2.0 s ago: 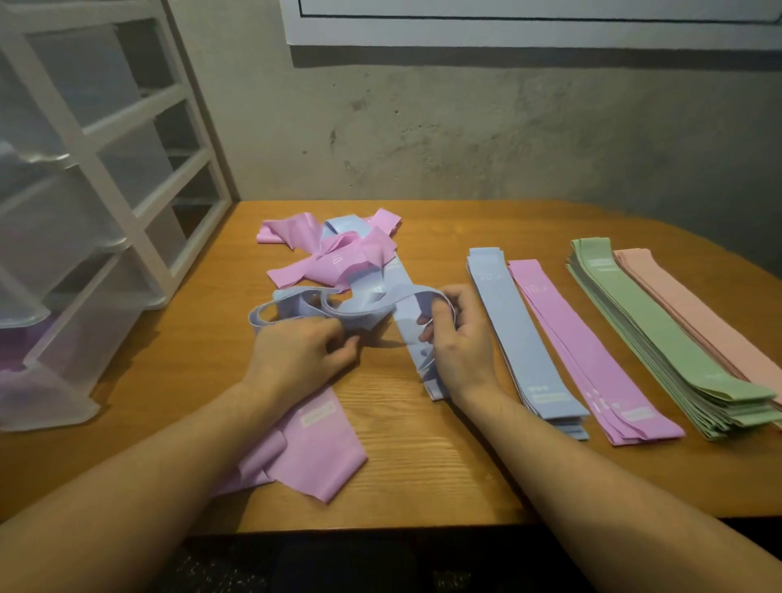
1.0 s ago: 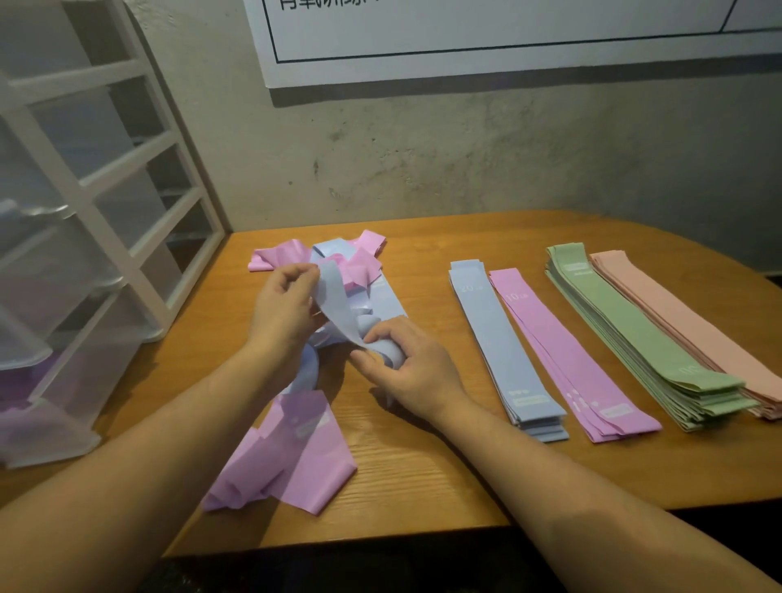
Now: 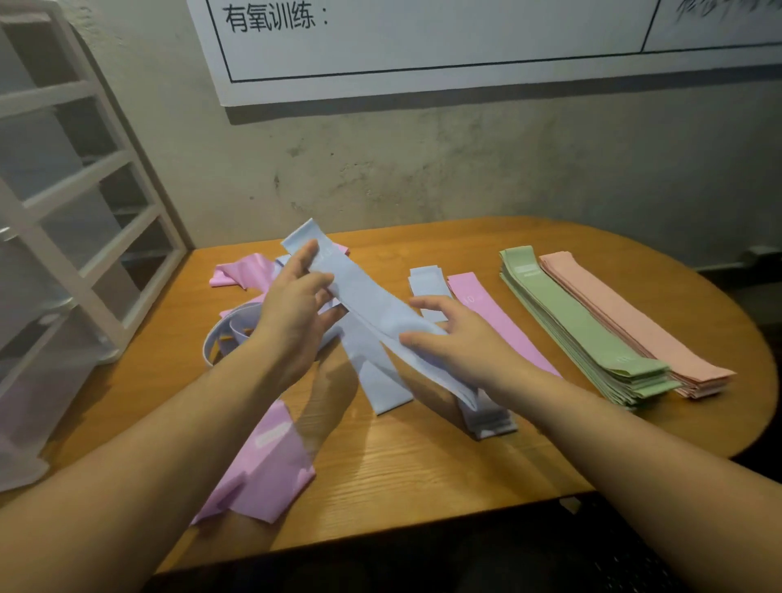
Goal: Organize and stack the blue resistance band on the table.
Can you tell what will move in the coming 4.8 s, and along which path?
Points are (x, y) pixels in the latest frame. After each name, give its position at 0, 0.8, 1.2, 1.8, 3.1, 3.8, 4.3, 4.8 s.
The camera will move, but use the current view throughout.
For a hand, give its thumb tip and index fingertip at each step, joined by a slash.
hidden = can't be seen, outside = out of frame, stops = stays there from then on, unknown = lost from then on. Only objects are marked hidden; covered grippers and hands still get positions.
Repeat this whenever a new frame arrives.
blue resistance band: (376, 312) (444, 319) (455, 320) (444, 338) (452, 334) (450, 331) (440, 316) (440, 316)
left hand: (331, 278)/(320, 241) (402, 291)/(391, 256) (435, 271)/(434, 248) (419, 282)/(427, 260) (472, 367)/(466, 348) (473, 371)/(466, 346) (357, 343)/(377, 340) (294, 353)/(306, 348)
right hand: (401, 333)/(406, 301) (485, 333)/(480, 329) (494, 325)/(496, 341) (474, 344)/(475, 348) (489, 373)/(479, 349) (475, 369)/(476, 349) (430, 347)/(430, 345) (349, 347)/(347, 334)

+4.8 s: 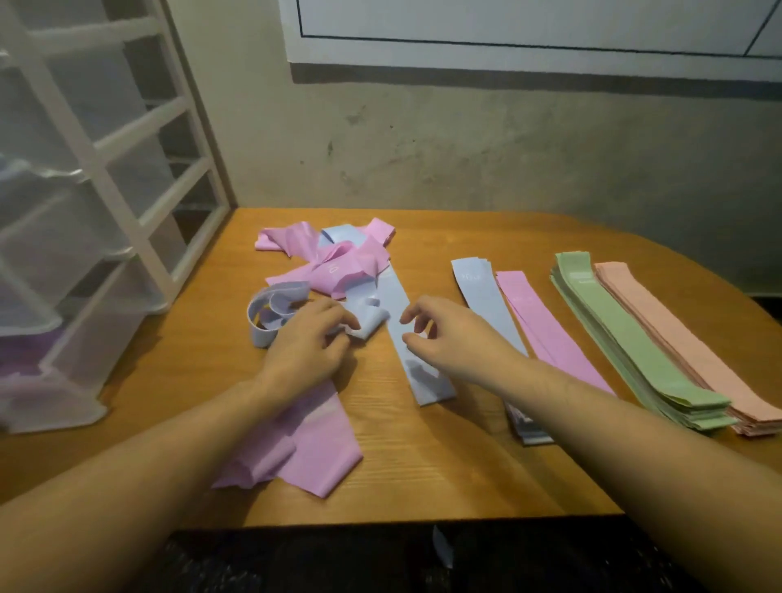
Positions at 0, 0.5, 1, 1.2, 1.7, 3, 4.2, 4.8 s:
blue resistance band: (293, 306) (335, 315) (339, 308) (341, 302) (374, 296) (530, 258) (491, 272) (524, 258)
left hand: (345, 332)/(357, 329) (317, 338)/(332, 333) (323, 336)/(338, 306) (331, 321)/(347, 292) (339, 296)/(357, 284) (456, 241)/(470, 208) (471, 215)/(467, 188) (495, 217)/(503, 225)
right hand: (403, 335)/(402, 322) (357, 342)/(361, 305) (372, 324)/(380, 326) (368, 306)/(370, 302) (402, 281)/(415, 296) (546, 281)/(558, 296) (491, 220)/(483, 208) (531, 199)/(510, 199)

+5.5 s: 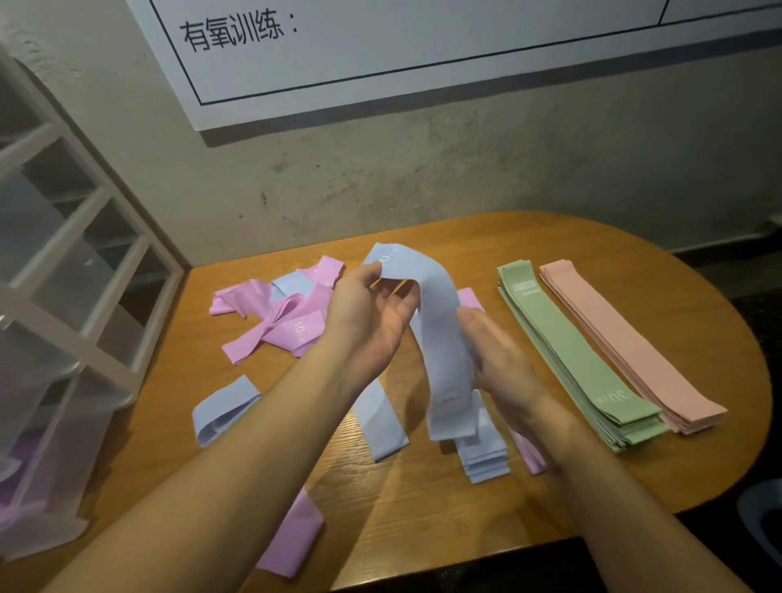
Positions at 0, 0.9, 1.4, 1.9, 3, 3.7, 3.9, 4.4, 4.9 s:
blue resistance band: (440, 330) (456, 344) (452, 360) (454, 370) (446, 367) (411, 365) stops
blue resistance band: (225, 410) (225, 410) (225, 410) (225, 410) (225, 410) (225, 410) (225, 410) (242, 417) (300, 424)
left hand: (389, 264)/(403, 256) (417, 288)/(412, 281) (414, 299)/(407, 296) (419, 339)/(414, 333) (421, 303)/(404, 296) (325, 346)/(326, 337) (260, 388)/(263, 377) (270, 424)/(267, 406) (274, 437)/(285, 409)
right hand: (454, 307)/(431, 322) (457, 366)/(462, 337) (456, 388)/(464, 355) (476, 397)/(476, 365) (444, 318)/(447, 298) (368, 361)/(356, 347) (317, 401)/(308, 379) (275, 424)/(271, 380) (353, 378)/(337, 376)

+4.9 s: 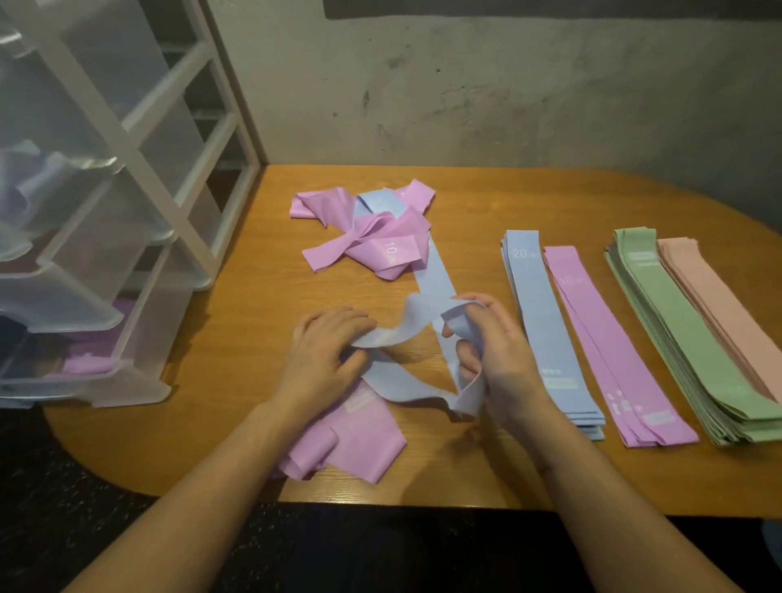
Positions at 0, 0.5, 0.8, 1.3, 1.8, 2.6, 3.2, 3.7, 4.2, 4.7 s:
blue resistance band: (415, 342) (456, 373) (489, 334) (501, 354) (479, 381) (459, 346) (496, 316) (527, 304) (604, 274) (626, 273)
left hand: (362, 351)/(372, 327) (359, 297)/(386, 294) (394, 279)/(401, 286) (403, 244)/(425, 256) (417, 245)/(407, 261) (376, 202)/(416, 225) (425, 232)/(428, 229) (487, 209)/(492, 208) (601, 202)/(605, 213) (590, 182)/(582, 188)
right hand: (467, 309)/(452, 303) (539, 308)/(507, 322) (576, 303)/(544, 337) (556, 334)/(530, 325) (496, 406)/(485, 398) (500, 370)/(492, 378) (552, 370)/(554, 339) (623, 341)/(602, 334) (591, 302)/(595, 272) (640, 302)/(640, 290)

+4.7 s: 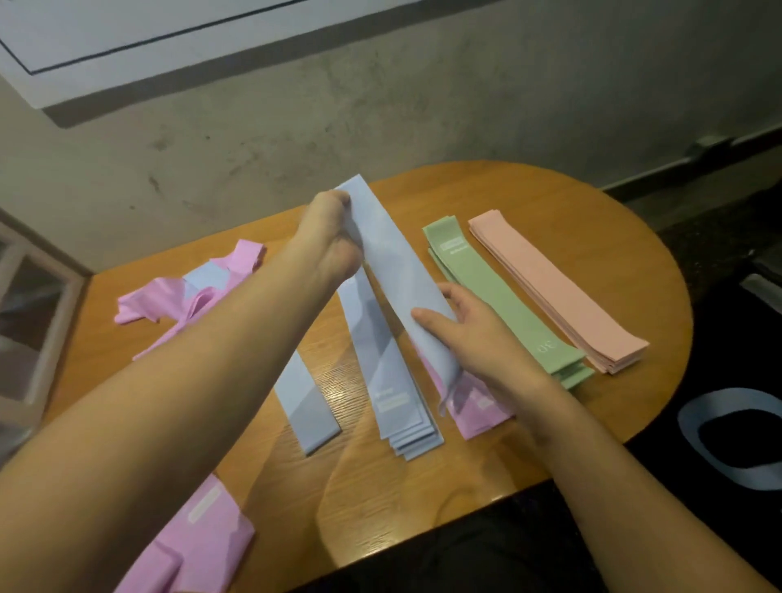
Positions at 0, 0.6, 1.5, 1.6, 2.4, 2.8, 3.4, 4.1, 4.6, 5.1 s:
blue resistance band: (401, 281) (408, 314) (372, 342) (373, 341) (363, 349) stops
blue resistance band: (303, 401) (303, 401) (303, 401) (303, 401) (303, 401) (271, 365) (260, 380) (260, 386) (253, 395) (246, 432)
left hand: (352, 204)/(358, 208) (357, 236)/(365, 224) (338, 261)/(336, 244) (336, 267)/(325, 247) (327, 323)/(324, 304) (232, 393)/(236, 381) (256, 424)/(259, 410) (260, 429)/(270, 415) (243, 422)/(242, 437) (210, 400)/(192, 428)
right hand: (412, 307)/(414, 294) (434, 338)/(432, 304) (377, 377)/(383, 336) (384, 361)/(387, 325) (373, 351)/(363, 320) (280, 423)/(280, 386) (278, 436)/(272, 416) (271, 430)/(278, 387) (251, 428)/(266, 423) (252, 430)/(256, 433)

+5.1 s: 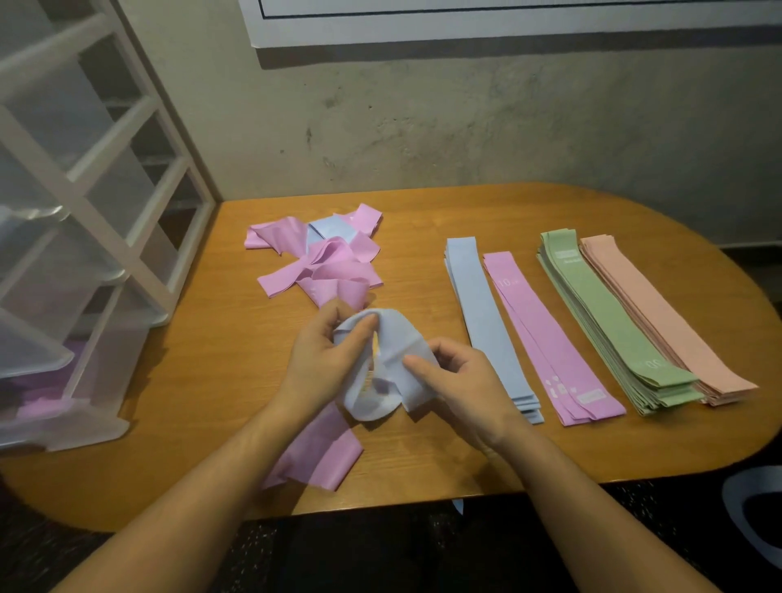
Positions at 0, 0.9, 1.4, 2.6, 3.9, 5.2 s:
blue resistance band: (391, 357) (411, 362) (422, 345) (374, 339) (446, 299) (485, 323)
left hand: (378, 320)/(354, 340) (400, 331)/(413, 323) (429, 337)/(430, 309) (338, 284)/(344, 283) (418, 249)/(422, 231) (464, 287)/(453, 273)
right hand: (404, 355)/(401, 360) (423, 316)/(418, 313) (427, 290)/(426, 288) (395, 359)/(395, 371) (469, 338)/(476, 322) (505, 353)/(511, 318)

